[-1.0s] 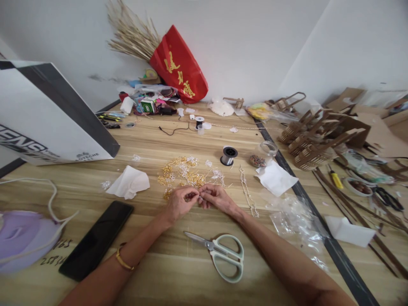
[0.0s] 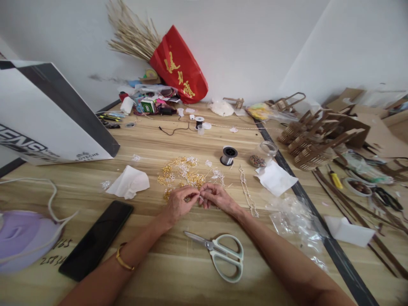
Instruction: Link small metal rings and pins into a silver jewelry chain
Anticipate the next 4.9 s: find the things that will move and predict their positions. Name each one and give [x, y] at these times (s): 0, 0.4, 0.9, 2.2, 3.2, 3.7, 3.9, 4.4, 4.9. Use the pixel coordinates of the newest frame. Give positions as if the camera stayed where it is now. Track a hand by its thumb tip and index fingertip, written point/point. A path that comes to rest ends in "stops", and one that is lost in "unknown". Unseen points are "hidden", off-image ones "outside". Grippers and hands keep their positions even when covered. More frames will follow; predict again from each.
left hand: [197, 194]/[201, 198] [199, 194]/[201, 198] [199, 194]/[199, 195] [198, 193]/[197, 194] [199, 195]/[196, 197] [199, 193]/[197, 195] [197, 190]/[197, 192] [198, 190]/[196, 191] [201, 195]/[198, 195]

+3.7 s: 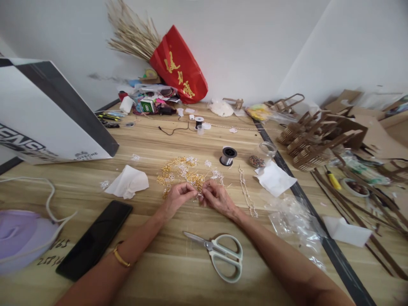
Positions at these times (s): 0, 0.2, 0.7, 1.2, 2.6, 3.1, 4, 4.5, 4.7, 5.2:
right hand: [202, 190]/[203, 192] [202, 191]/[202, 193] [202, 194]/[201, 196] [201, 200]/[197, 198] [201, 196]/[199, 196] stops

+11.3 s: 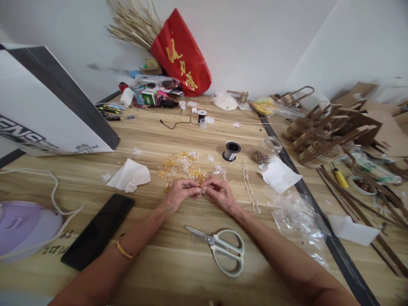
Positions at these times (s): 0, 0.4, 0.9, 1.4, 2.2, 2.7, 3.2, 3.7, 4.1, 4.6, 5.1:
right hand: [203, 189]/[201, 190] [203, 188]/[201, 189] [202, 188]/[201, 189] [203, 187]/[201, 189] [203, 186]/[203, 190] [203, 187]/[204, 191] [202, 187]/[203, 191] [202, 188]/[203, 190] [205, 183]/[205, 186] [205, 186]/[207, 189] [208, 184]/[210, 187]

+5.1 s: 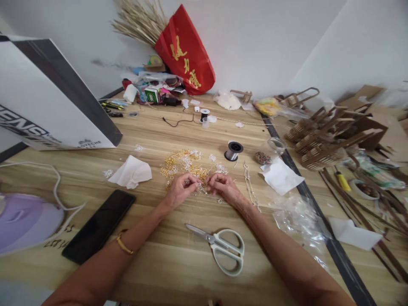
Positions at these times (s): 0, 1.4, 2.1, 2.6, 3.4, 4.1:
right hand: [210, 183]/[212, 186] [210, 181]/[210, 184] [205, 187]/[207, 191] [206, 186]/[206, 185] [209, 184]/[206, 186] [206, 190]/[203, 191]

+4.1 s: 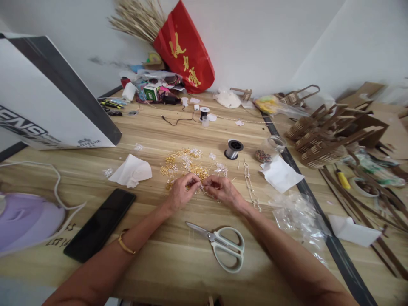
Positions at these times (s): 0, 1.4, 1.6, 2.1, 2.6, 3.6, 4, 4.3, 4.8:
left hand: [200, 184]/[200, 185] [200, 184]/[198, 185] [199, 183]/[197, 184] [201, 183]/[197, 184] [201, 182]/[202, 188] [204, 191]/[202, 192] [204, 192]/[201, 192] [204, 191]/[201, 191] [203, 186]/[200, 187]

